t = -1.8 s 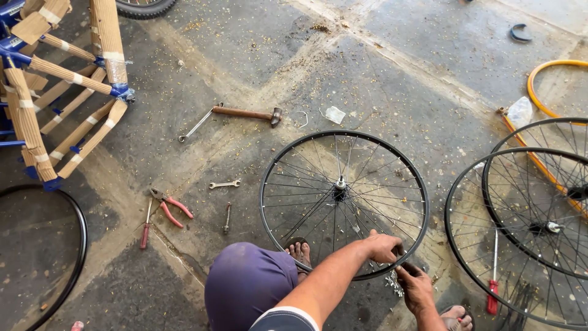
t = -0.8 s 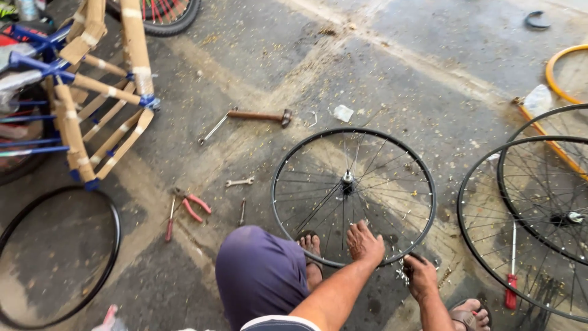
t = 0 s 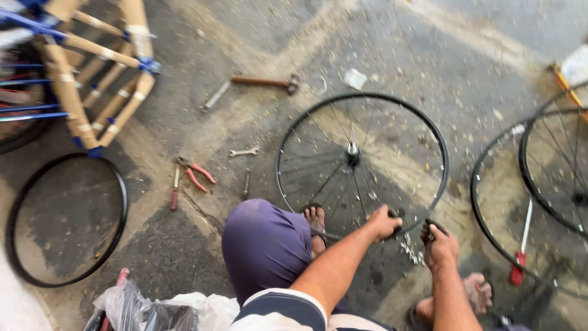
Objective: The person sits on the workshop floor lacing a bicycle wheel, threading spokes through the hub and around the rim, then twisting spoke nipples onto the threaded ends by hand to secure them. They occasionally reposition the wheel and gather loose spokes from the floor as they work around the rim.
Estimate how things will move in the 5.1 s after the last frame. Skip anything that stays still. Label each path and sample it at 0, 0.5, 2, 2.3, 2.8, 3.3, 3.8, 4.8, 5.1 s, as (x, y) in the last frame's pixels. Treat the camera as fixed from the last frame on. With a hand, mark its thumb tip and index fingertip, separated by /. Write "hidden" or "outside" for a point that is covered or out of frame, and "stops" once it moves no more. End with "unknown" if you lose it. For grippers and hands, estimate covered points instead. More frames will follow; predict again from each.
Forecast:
left hand: (405, 221)/(395, 213) (417, 220)/(410, 212) (415, 223)/(409, 217) (415, 223)/(409, 217) (415, 221)/(410, 217) (421, 219)/(406, 208) (420, 218)/(405, 207) (414, 215)/(401, 203) (412, 225)/(414, 219)
right hand: (430, 218)/(426, 212) (428, 230)/(425, 230) (417, 232)/(421, 229) (421, 232)/(426, 229) (416, 228)/(418, 226) (417, 226)/(417, 222) (419, 227)/(419, 221) (419, 220)/(418, 224) (422, 219)/(419, 223)

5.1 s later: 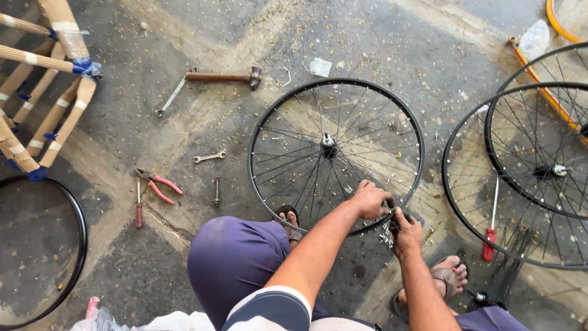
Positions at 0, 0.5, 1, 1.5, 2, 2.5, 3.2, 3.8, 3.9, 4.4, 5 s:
left hand: (389, 214)/(390, 207) (396, 210)/(394, 207) (398, 209)/(396, 206) (340, 167)/(331, 164) (326, 166)/(318, 161) (327, 169)/(323, 173) (362, 217)/(352, 210) (392, 212)/(385, 212) (392, 211)/(386, 212) (390, 214)/(384, 214) (388, 214)/(382, 214)
right hand: (398, 207)/(395, 210) (403, 208)/(400, 211) (405, 209)/(403, 210) (407, 205)/(406, 208) (402, 206)/(404, 207) (387, 212)/(395, 211) (387, 208)/(392, 206) (408, 229)/(405, 228) (405, 231)/(405, 229) (395, 231)/(397, 225) (391, 230)/(394, 226)

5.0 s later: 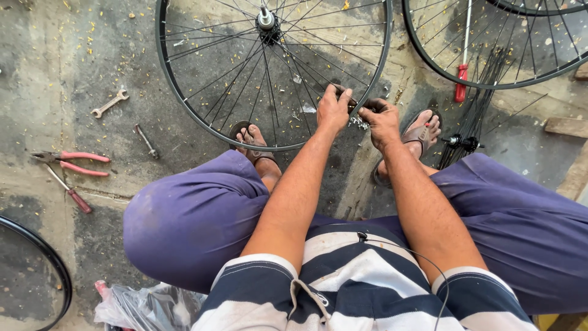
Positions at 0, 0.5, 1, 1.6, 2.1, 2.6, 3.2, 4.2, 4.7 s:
black bicycle wheel with partly laced spokes: (271, 39) (273, 36) (283, 37) (281, 40) (280, 40) (278, 41) (271, 38) (274, 54) (274, 50)
left hand: (351, 88)/(344, 91) (351, 88)/(346, 86) (357, 99)/(359, 86) (354, 101)/(358, 88) (354, 102)/(358, 89) (352, 95)/(354, 85) (311, 99)/(304, 96) (352, 99)/(339, 93) (364, 95)/(352, 91)
right hand: (357, 106)/(360, 100) (353, 103)/(356, 96) (357, 101)/(357, 92) (354, 104)/(356, 92) (355, 106)/(356, 93) (358, 100)/(355, 92) (338, 86)/(343, 86) (379, 99)/(374, 100) (377, 108)/(383, 112)

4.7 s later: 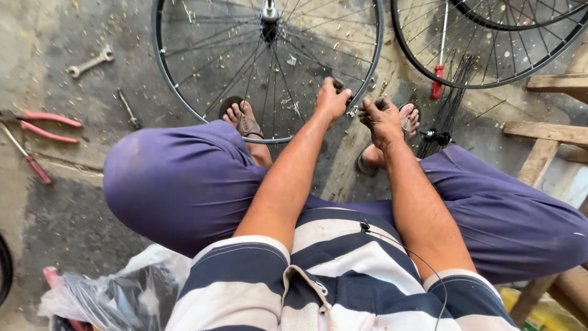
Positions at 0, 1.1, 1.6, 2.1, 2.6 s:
right hand: (364, 98)/(368, 103) (353, 104)/(356, 97) (352, 104)/(352, 96) (348, 109)/(349, 96) (348, 108)/(348, 95)

